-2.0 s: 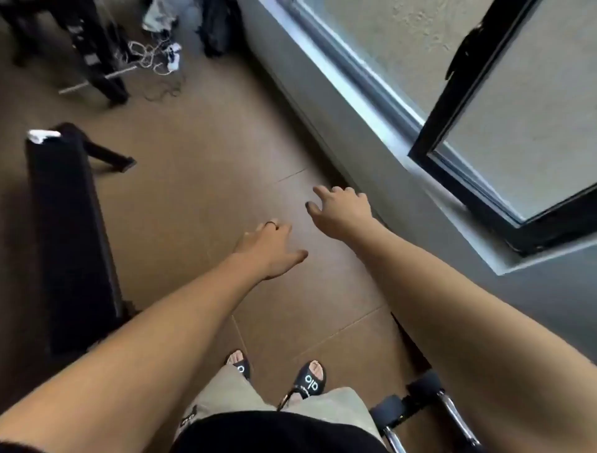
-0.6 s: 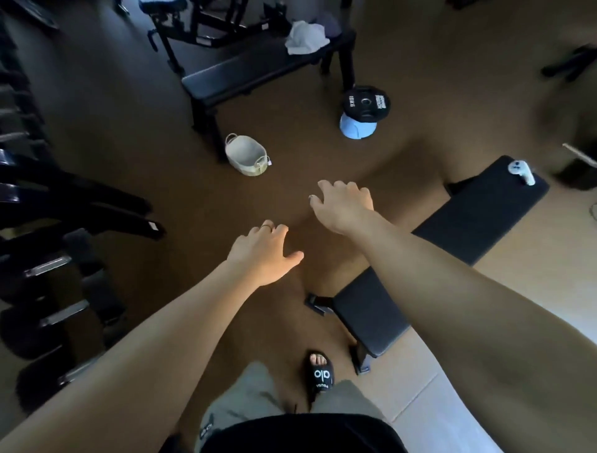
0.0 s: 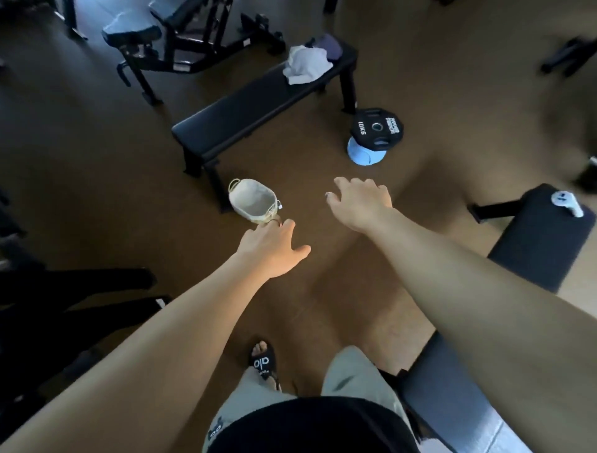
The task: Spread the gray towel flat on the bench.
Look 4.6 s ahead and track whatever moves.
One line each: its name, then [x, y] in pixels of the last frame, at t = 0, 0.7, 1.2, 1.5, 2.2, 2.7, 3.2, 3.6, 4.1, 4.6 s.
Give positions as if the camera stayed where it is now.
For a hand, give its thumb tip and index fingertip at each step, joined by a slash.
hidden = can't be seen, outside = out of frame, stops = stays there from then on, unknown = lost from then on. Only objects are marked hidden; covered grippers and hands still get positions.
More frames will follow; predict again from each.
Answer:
left hand: [308, 242]/[290, 223] [352, 70]/[342, 64] [370, 10]/[361, 11] outside outside outside/[304, 1] [303, 26]/[294, 34] [299, 64]/[289, 71] [289, 77]/[289, 78] [290, 66]/[291, 68]
right hand: [331, 190]/[339, 183] [367, 41]/[372, 47] outside outside outside outside [293, 25]/[290, 30] [288, 64]/[283, 68] [282, 71]/[282, 74] [286, 62]/[289, 60]

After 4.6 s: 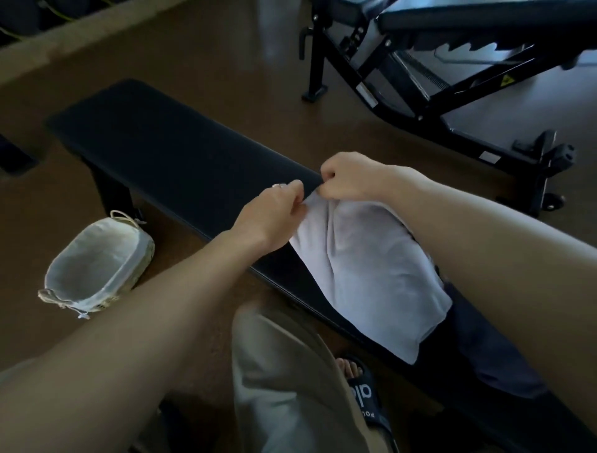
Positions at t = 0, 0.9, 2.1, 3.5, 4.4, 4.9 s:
gray towel: [371, 271] [367, 271] [321, 247] [113, 250] [162, 24] [202, 153]
left hand: [302, 202]/[296, 209] [315, 243]/[320, 250] [253, 136]/[282, 158] [56, 184]/[37, 190] outside [127, 168]/[131, 152]
right hand: [324, 191]/[332, 195] [353, 197]/[366, 205] [352, 237]/[381, 253] [139, 167]/[154, 170] outside [186, 223]/[181, 214]

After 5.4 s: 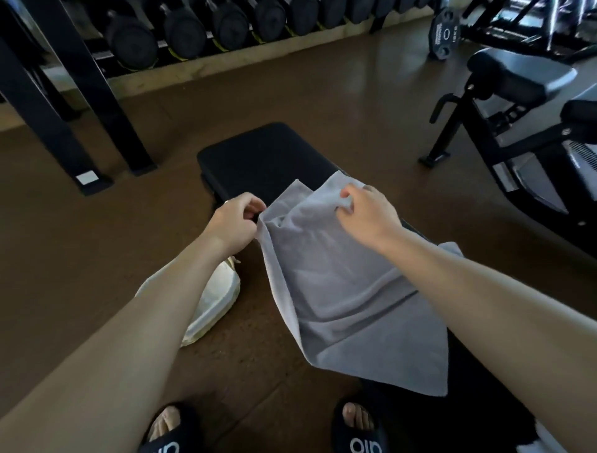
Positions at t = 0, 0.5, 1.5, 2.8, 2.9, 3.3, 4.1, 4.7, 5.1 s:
gray towel: [350, 290] [351, 289] [341, 262] [338, 264] [337, 255] [333, 241] [360, 263] [351, 255] [351, 255]
left hand: [253, 220]/[266, 208] [289, 192]/[287, 195] [284, 189]/[279, 175] [299, 194]/[280, 171] [306, 199]/[285, 172] [408, 395]/[391, 342] [400, 374]/[398, 375] [423, 369]/[414, 298] [393, 434]/[416, 336]
right hand: [341, 206]/[342, 198] [337, 170]/[338, 169] [330, 148]/[323, 144] [312, 170]/[310, 156] [329, 170]/[330, 153] [411, 244]/[412, 221] [468, 255]/[480, 271] [402, 264]/[396, 237] [422, 270]/[424, 244]

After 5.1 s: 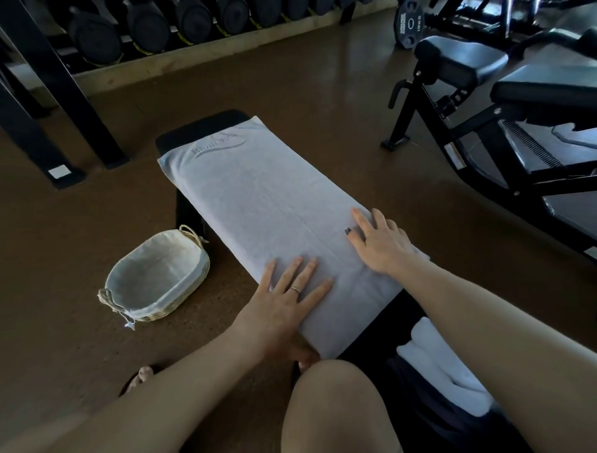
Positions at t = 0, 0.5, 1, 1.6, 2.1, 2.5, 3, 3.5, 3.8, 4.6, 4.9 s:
left hand: [314, 354]/[331, 276] [301, 271]/[300, 235] [256, 229]/[249, 204] [350, 267]/[343, 231] [352, 276]/[344, 227] [349, 257]/[338, 212] [282, 215]/[278, 188] [284, 234]/[282, 194] [284, 234]/[281, 193] [234, 176]/[229, 155] [226, 164]/[214, 143]
right hand: [348, 228]/[353, 209] [339, 225]/[342, 205] [382, 219]/[390, 225] [413, 243]/[410, 248] [425, 259]/[415, 252] [364, 223]/[358, 206] [301, 211]/[297, 203] [286, 201]/[279, 185] [289, 195]/[286, 180] [254, 165]/[246, 153] [239, 147]/[236, 134]

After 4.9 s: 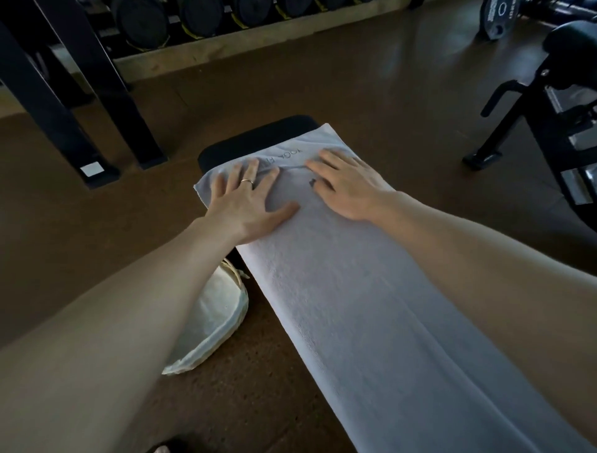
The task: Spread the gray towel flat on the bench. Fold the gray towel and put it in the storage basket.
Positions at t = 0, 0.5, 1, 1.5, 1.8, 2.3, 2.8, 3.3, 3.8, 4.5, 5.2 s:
gray towel: [364, 285] [364, 285] [364, 285] [353, 267] [353, 268] [355, 266] [347, 254] [365, 273] [392, 282] [384, 300] [381, 318]
left hand: [294, 202]/[277, 165] [268, 186]/[263, 159] [216, 169]/[189, 169] [198, 172]/[198, 171] [194, 162]/[195, 158] [196, 171]/[197, 164] [166, 136]/[178, 130] [226, 144]/[236, 160] [467, 448]/outside outside [255, 284]/[265, 296]
right hand: [314, 176]/[308, 155] [304, 150]/[297, 134] [304, 145]/[302, 129] [317, 136]/[305, 120] [323, 137]/[309, 127] [322, 137]/[316, 119] [336, 88]/[327, 87] [418, 102]/[403, 102] [573, 276]/[565, 262] [582, 359]/[581, 354] [419, 202]/[431, 184]

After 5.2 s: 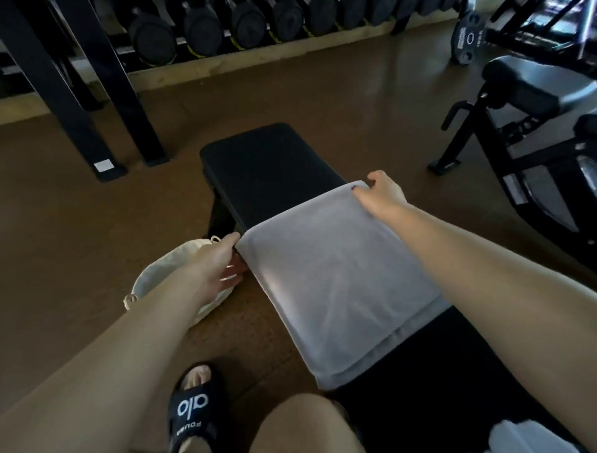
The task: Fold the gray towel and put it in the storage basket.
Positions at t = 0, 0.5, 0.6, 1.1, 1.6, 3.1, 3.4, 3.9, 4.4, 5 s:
left hand: [238, 235]/[245, 248] [236, 240]/[233, 236] [232, 238]/[230, 232] [246, 235]/[226, 226] [268, 264]/[272, 256] [291, 341]/[293, 340] [305, 370]/[303, 352] [308, 354]/[310, 352] [300, 363]/[299, 360] [310, 367]/[304, 366]
right hand: [357, 184]/[370, 174] [365, 181]/[361, 172] [369, 181]/[362, 171] [365, 190]/[374, 180] [392, 210]/[394, 219] [447, 271]/[451, 273] [451, 280]/[451, 278] [448, 288]/[447, 284] [445, 289]/[447, 284] [443, 288]/[443, 282]

